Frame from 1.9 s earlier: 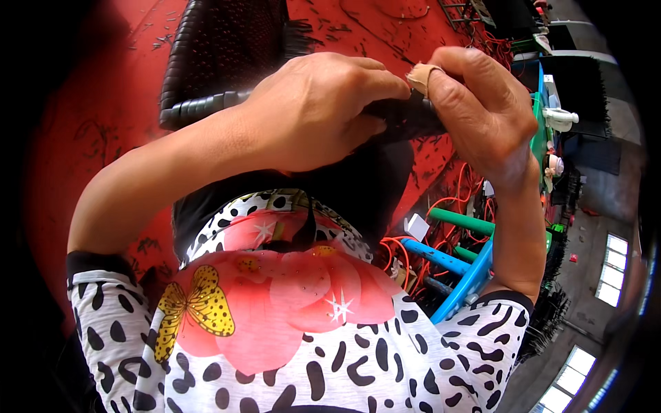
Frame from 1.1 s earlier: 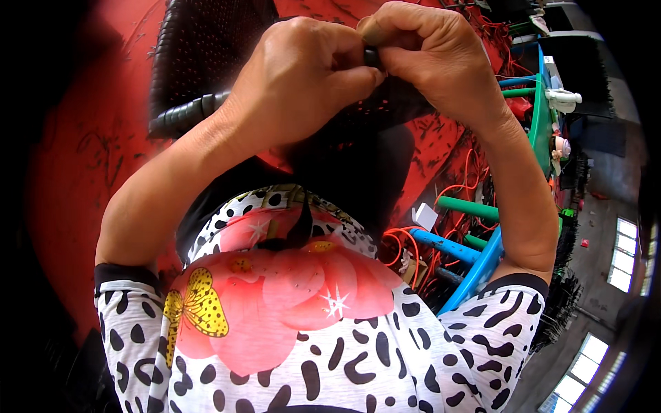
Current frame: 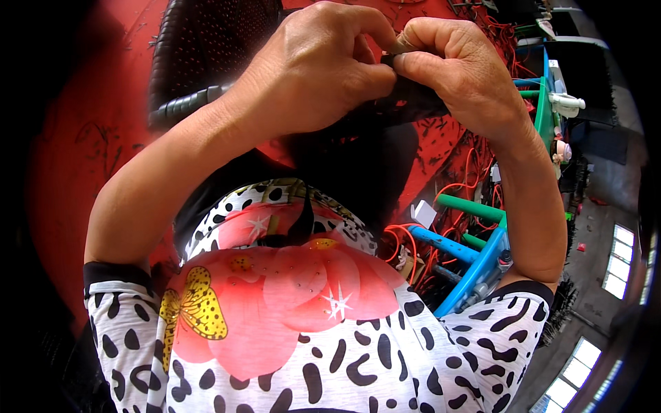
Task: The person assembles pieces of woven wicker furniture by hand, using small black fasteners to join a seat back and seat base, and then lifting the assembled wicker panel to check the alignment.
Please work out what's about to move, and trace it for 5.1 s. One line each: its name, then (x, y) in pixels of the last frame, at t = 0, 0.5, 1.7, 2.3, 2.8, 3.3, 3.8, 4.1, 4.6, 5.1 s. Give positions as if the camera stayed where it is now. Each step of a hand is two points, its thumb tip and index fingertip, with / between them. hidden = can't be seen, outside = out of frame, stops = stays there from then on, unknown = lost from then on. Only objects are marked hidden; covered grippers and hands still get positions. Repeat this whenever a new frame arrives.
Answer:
black woven wicker L-shaped panel: (212, 54) (209, 58) (212, 47) (212, 51) (210, 48) (207, 54) (197, 42) (218, 36) (208, 36) (208, 41)
left hand: (393, 76)/(390, 61) (390, 74)/(388, 46) (384, 89)/(405, 65) (382, 88)/(393, 66) (392, 81)/(401, 63) (392, 83)/(394, 69) (394, 101)/(406, 84) (409, 106)/(410, 93) (406, 103)/(405, 91) (410, 110)/(413, 98)
right hand: (401, 56)/(399, 66) (400, 66)/(399, 77) (422, 126)/(434, 132) (412, 129)/(431, 102) (426, 113)/(443, 71) (413, 93)/(423, 79) (420, 109)/(416, 97) (431, 110)/(438, 117) (421, 107)/(438, 92) (435, 114)/(443, 94)

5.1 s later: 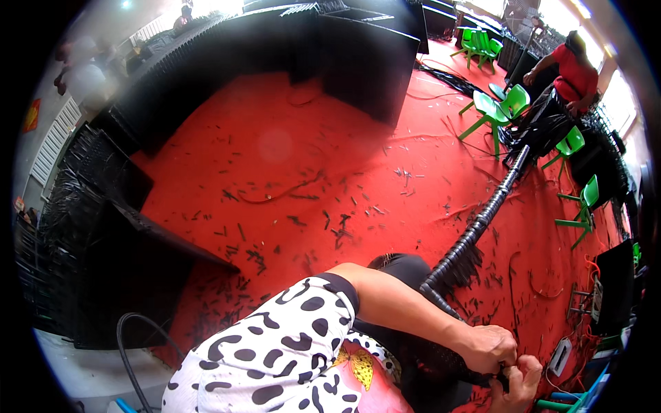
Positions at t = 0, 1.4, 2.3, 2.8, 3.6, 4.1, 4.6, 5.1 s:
black woven wicker L-shaped panel: (456, 258) (482, 262) (473, 271) (470, 265) (446, 235) (444, 240) (447, 236) (440, 230)
left hand: (490, 372)/(495, 367) (485, 363)/(484, 365) (485, 361)/(491, 364) (483, 365)/(482, 369) (484, 360)/(486, 359) (481, 357)/(483, 366) (486, 358)/(486, 364) (486, 353)/(483, 348)
right hand: (498, 380)/(509, 373) (486, 366)/(519, 341) (481, 373)/(509, 350) (476, 374)/(510, 347) (482, 368)/(494, 354) (475, 373)/(490, 370) (487, 370)/(496, 365) (489, 355)/(503, 344)

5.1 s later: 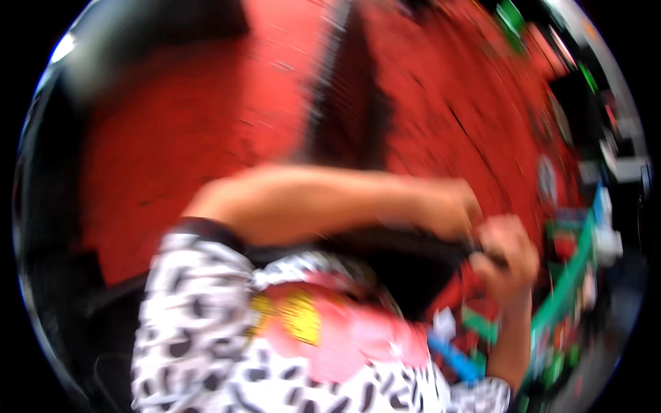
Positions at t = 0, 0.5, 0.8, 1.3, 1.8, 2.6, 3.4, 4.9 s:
black woven wicker L-shaped panel: (346, 119) (400, 138) (403, 139) (396, 143) (400, 138) (399, 136) (366, 129) (387, 130)
left hand: (469, 244)/(464, 236) (467, 248)/(465, 248) (471, 248)/(469, 250) (470, 248)/(476, 249) (475, 242)/(480, 242) (479, 244)/(477, 238) (476, 268)/(470, 274) (483, 247)/(484, 244)
right hand: (472, 251)/(486, 237) (483, 266)/(495, 253) (481, 273)/(494, 253) (475, 277)/(489, 255) (480, 266)/(494, 247) (483, 264)/(496, 258) (477, 279)/(487, 273) (477, 268)/(504, 235)

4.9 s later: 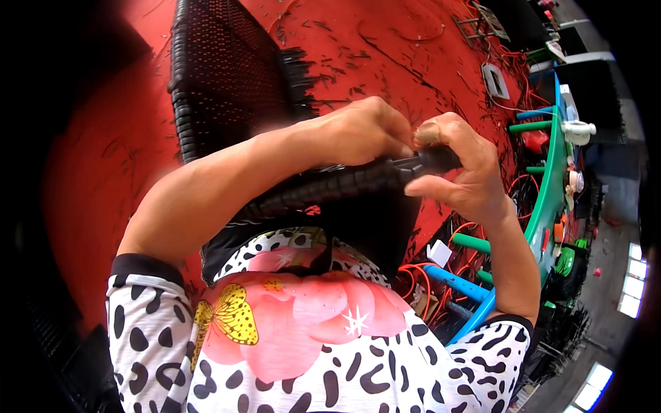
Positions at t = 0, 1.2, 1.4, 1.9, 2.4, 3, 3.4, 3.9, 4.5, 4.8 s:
black woven wicker L-shaped panel: (232, 93) (262, 91) (255, 94) (245, 103) (249, 103) (243, 105) (231, 113) (265, 142) (245, 117) (257, 99)
left hand: (408, 156)/(412, 153) (399, 144)/(394, 148) (398, 149)/(392, 153) (397, 160)/(390, 146) (403, 156)/(401, 158) (404, 145)/(398, 154) (406, 151)/(395, 152) (212, 47)/(201, 35) (200, 84)/(211, 93) (231, 98)/(229, 97)
right hand: (407, 183)/(421, 133) (402, 170)/(426, 122) (396, 174)/(432, 120) (406, 181)/(416, 154) (403, 164)/(415, 148) (395, 157)/(404, 121) (451, 183)/(452, 100) (417, 164)/(429, 134) (424, 158)/(417, 141) (445, 118)/(439, 124)

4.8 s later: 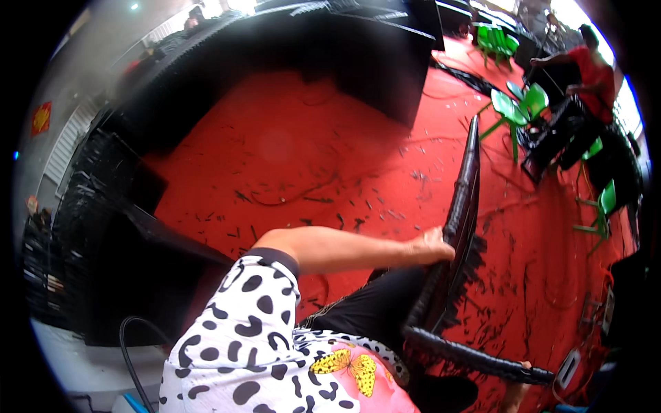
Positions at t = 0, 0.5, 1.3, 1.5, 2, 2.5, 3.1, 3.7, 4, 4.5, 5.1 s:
black woven wicker L-shaped panel: (454, 263) (453, 277) (462, 273) (459, 274) (449, 284) (458, 276) (474, 287) (507, 292) (503, 282) (505, 294) (506, 297)
left hand: (455, 256)/(448, 247) (456, 304)/(445, 291) (473, 319)/(459, 316) (461, 341)/(445, 342) (414, 361)/(411, 353) (422, 219)/(434, 209) (427, 231)/(432, 205) (512, 273)/(497, 235) (508, 250)/(494, 220) (522, 278)/(535, 254) (526, 274)/(537, 255)
right hand: (523, 365)/(516, 366) (559, 345)/(558, 342) (578, 313)/(575, 315) (570, 311)/(566, 314) (521, 327)/(517, 331) (442, 404)/(441, 407) (472, 373)/(479, 355) (530, 303)/(543, 288) (524, 282)/(531, 268) (535, 272)/(538, 261) (539, 277)/(544, 271)

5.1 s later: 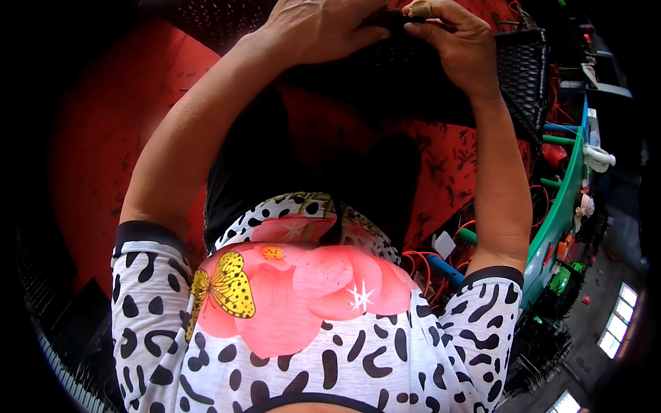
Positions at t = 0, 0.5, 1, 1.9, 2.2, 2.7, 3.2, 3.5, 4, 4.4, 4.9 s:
black woven wicker L-shaped panel: (372, 77) (372, 78) (374, 82) (390, 83) (386, 82) (388, 76) (385, 69) (387, 68) (386, 72) (389, 72) (390, 56)
left hand: (380, 33)/(378, 1) (386, 42)/(380, 7) (393, 52)/(379, 9) (403, 48)/(399, 13) (401, 36)/(408, 18) (389, 39)/(387, 27) (381, 28)/(365, 22) (380, 25)/(369, 20) (373, 24)/(364, 14) (371, 35)/(384, 9) (375, 27)/(380, 16)
right hand: (407, 26)/(409, 15) (400, 23)/(407, 17) (420, 34)/(437, 35) (440, 41)/(442, 31) (414, 11)/outside (419, 12)/(414, 6) (401, 16)/(386, 6) (393, 11)/(383, 2) (391, 16)/(382, 10) (397, 22)/(382, 11) (397, 6)/(395, 5)

